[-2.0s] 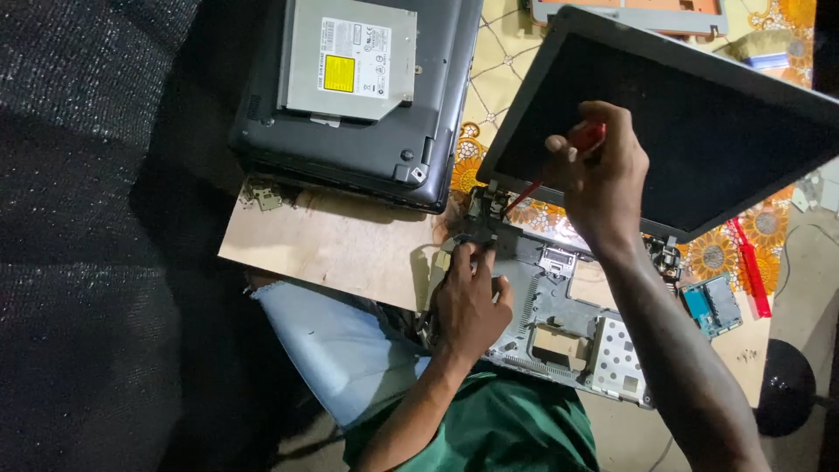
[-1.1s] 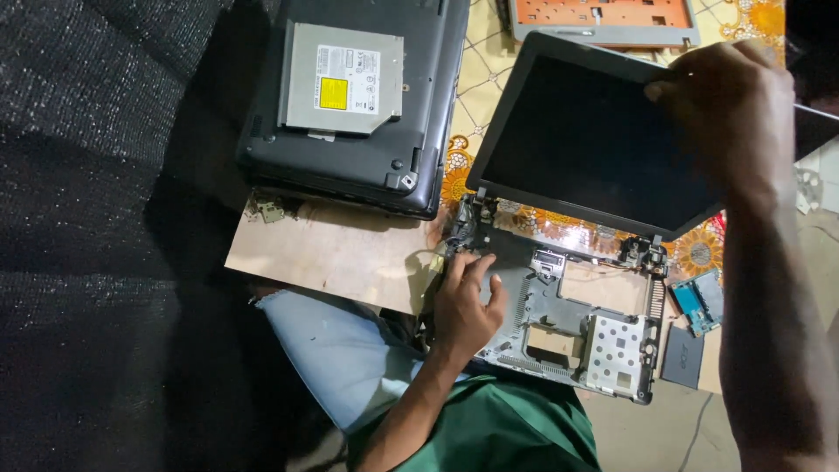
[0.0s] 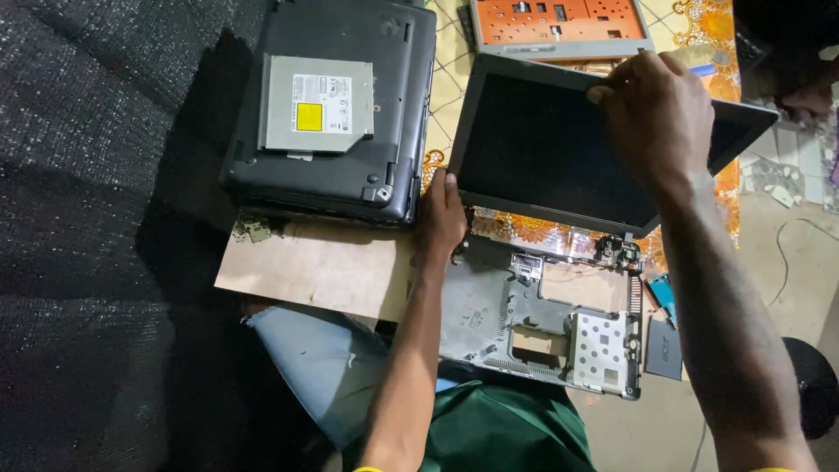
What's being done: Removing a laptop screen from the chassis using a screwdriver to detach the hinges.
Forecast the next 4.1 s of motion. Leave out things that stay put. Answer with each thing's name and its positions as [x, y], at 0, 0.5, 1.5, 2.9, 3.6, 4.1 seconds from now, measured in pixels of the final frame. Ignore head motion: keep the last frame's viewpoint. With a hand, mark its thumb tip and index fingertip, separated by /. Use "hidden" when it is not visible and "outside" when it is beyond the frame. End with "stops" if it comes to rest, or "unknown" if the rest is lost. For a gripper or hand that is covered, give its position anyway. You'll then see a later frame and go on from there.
red screwdriver: hidden [638, 189] [521, 197] [526, 187] [520, 193] [526, 191]
laptop screen with gray bezel: [590, 144] [585, 135] [582, 126] stops
left hand: [450, 177]/[456, 191] [451, 174]/[459, 169] stops
right hand: [595, 89]/[617, 75] [639, 155]/[641, 122] [522, 187]/[551, 161] [533, 168]/[558, 144] [522, 181]/[554, 156] [539, 173]/[568, 151]

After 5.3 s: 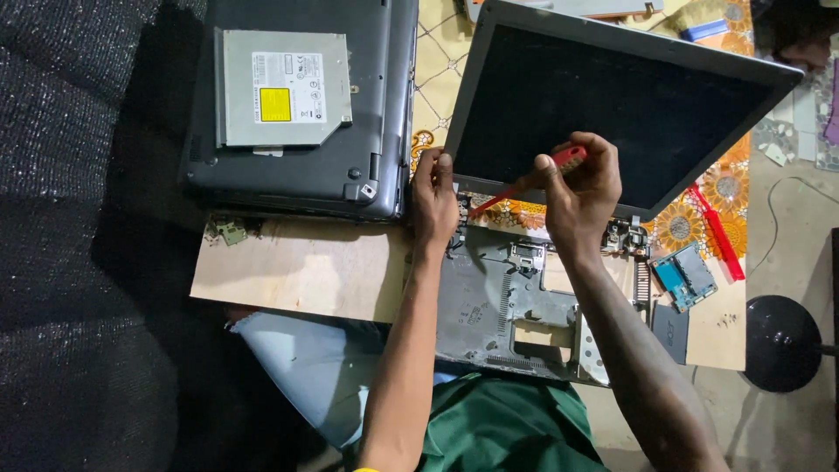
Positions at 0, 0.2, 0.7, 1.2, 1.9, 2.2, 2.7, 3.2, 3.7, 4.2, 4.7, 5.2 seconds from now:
red screwdriver: [531, 181] [536, 180] [616, 241] hidden hidden hidden hidden hidden [542, 315] [558, 318] [552, 314] [547, 311]
laptop screen with gray bezel: [606, 114] [607, 115] [605, 115] [606, 122] [606, 115] [599, 113] [603, 112] [595, 110] [595, 110] [591, 111] [595, 114] [583, 117]
left hand: [441, 156]/[455, 157] [442, 156]/[454, 157] [448, 170]/[455, 162] [452, 182]/[455, 157] [449, 181]/[454, 156] [451, 179]/[448, 147] [451, 179]/[448, 148] [448, 180]/[448, 147] [450, 180]/[448, 148] [446, 182]/[447, 150] [447, 183]/[440, 147] [447, 182]/[446, 152]
right hand: [538, 156]/[573, 134] [549, 156]/[585, 133] [659, 210]/[681, 199] [515, 271]/[510, 265] [476, 248]/[466, 248] [492, 240]/[482, 242] [476, 253]/[466, 257] [474, 252]/[468, 252] [473, 255]/[469, 245] [476, 253]/[477, 250] [482, 253]/[476, 244] [482, 255]/[473, 243]

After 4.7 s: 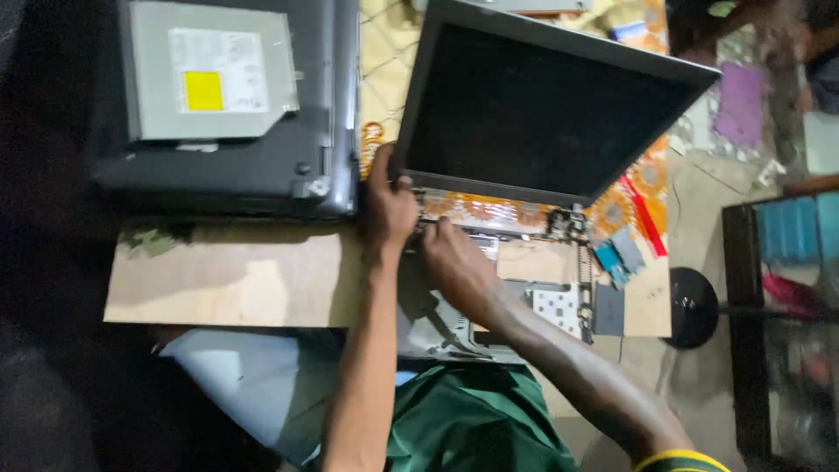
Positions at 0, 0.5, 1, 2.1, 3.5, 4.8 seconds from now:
laptop screen with gray bezel: [540, 108] [529, 110] [542, 108] [472, 132] [487, 135] [512, 110]
left hand: [400, 178]/[391, 141] [400, 177]/[398, 146] [402, 172]/[401, 139] [386, 195]/[385, 146] [410, 191]/[399, 144] [402, 200]/[408, 186]
right hand: [439, 248]/[433, 240] [440, 250]/[430, 238] [438, 244]/[436, 235] [259, 285]/[261, 283] [463, 236]/[466, 232] [322, 279]/[312, 278]

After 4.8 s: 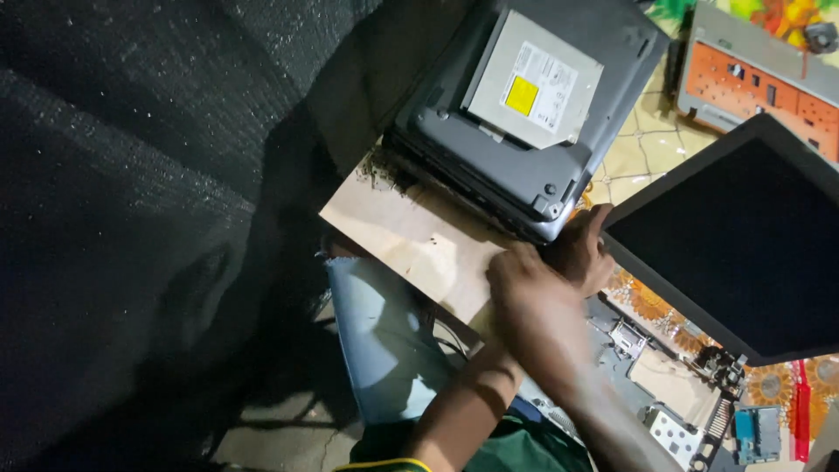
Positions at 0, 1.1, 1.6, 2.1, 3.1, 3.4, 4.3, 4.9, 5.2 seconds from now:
red screwdriver: hidden [574, 375] outside outside outside outside outside outside outside
laptop screen with gray bezel: [758, 243] [754, 241] [770, 259] [767, 260] [753, 259] [754, 259] [762, 260] stops
left hand: [585, 259]/[594, 249] [553, 223]/[562, 199] [587, 241]/[599, 213] [608, 240]/[611, 230] [598, 243]/[610, 226] [595, 243]/[607, 228] [604, 241]/[609, 222] [605, 243]/[616, 227] [610, 242]/[619, 229]
right hand: [509, 287]/[503, 281] [506, 266]/[495, 257] outside/[582, 420] outside outside outside outside outside outside

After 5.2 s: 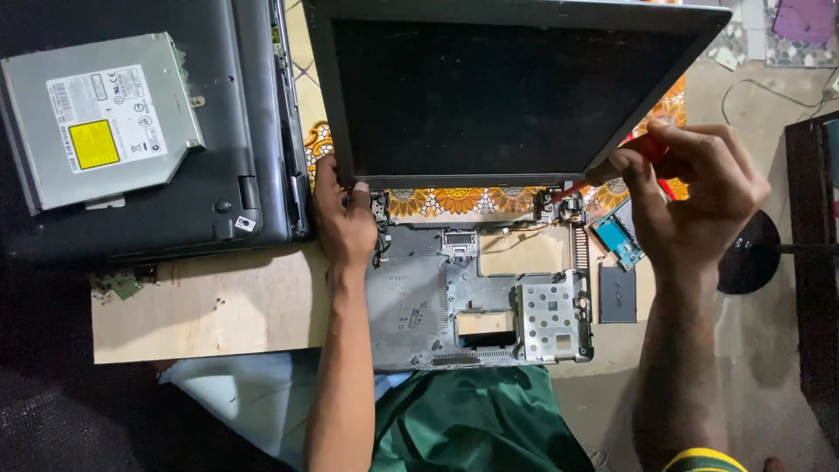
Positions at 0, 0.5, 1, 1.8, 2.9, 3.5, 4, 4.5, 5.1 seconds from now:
red screwdriver: [611, 168] [588, 167] [588, 177] [619, 182] [590, 173] [624, 195] [615, 200] [615, 197] [615, 191]
left hand: [360, 182]/[354, 166] [358, 181]/[352, 169] [357, 181]/[351, 163] [358, 179]/[353, 163] [361, 177]/[353, 162] [362, 182]/[344, 152] [361, 187]/[352, 163] [359, 183]/[336, 142] [356, 172]/[344, 147]
right hand: [614, 153]/[646, 128] [613, 150]/[611, 129] [615, 185]/[602, 176] [654, 181]/[658, 160] [618, 163]/[618, 143] [637, 171]/[667, 166] [623, 183]/[658, 169] [613, 182]/[653, 165] [636, 176]/[682, 170]

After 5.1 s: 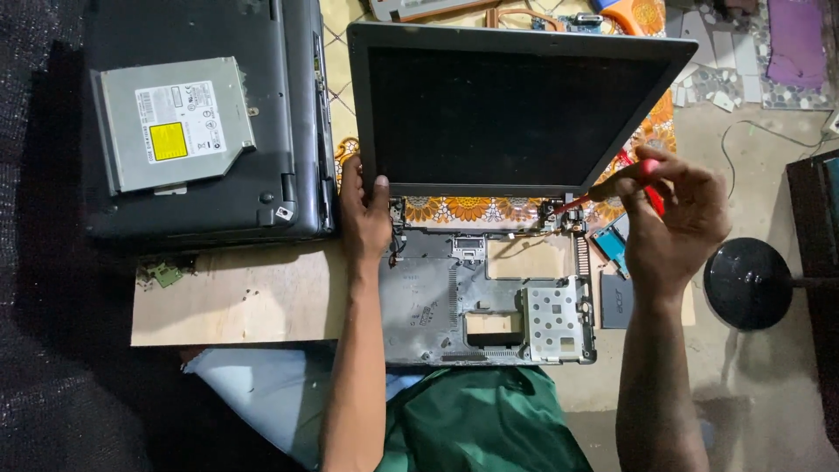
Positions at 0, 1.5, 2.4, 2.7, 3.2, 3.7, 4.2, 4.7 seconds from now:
red screwdriver: [607, 187] [618, 185] [616, 198] [634, 199] [631, 195] [642, 205] [622, 184] [602, 191]
laptop screen with gray bezel: [507, 114] [508, 114] [492, 122] [489, 119] [487, 118] [491, 119] stops
right hand: [624, 175]/[661, 167] [621, 176]/[661, 151] [622, 192]/[663, 171] [636, 192]/[676, 169] [630, 190]/[667, 165] [654, 195]/[702, 173] [622, 171]/[646, 146] [607, 184]/[597, 170]

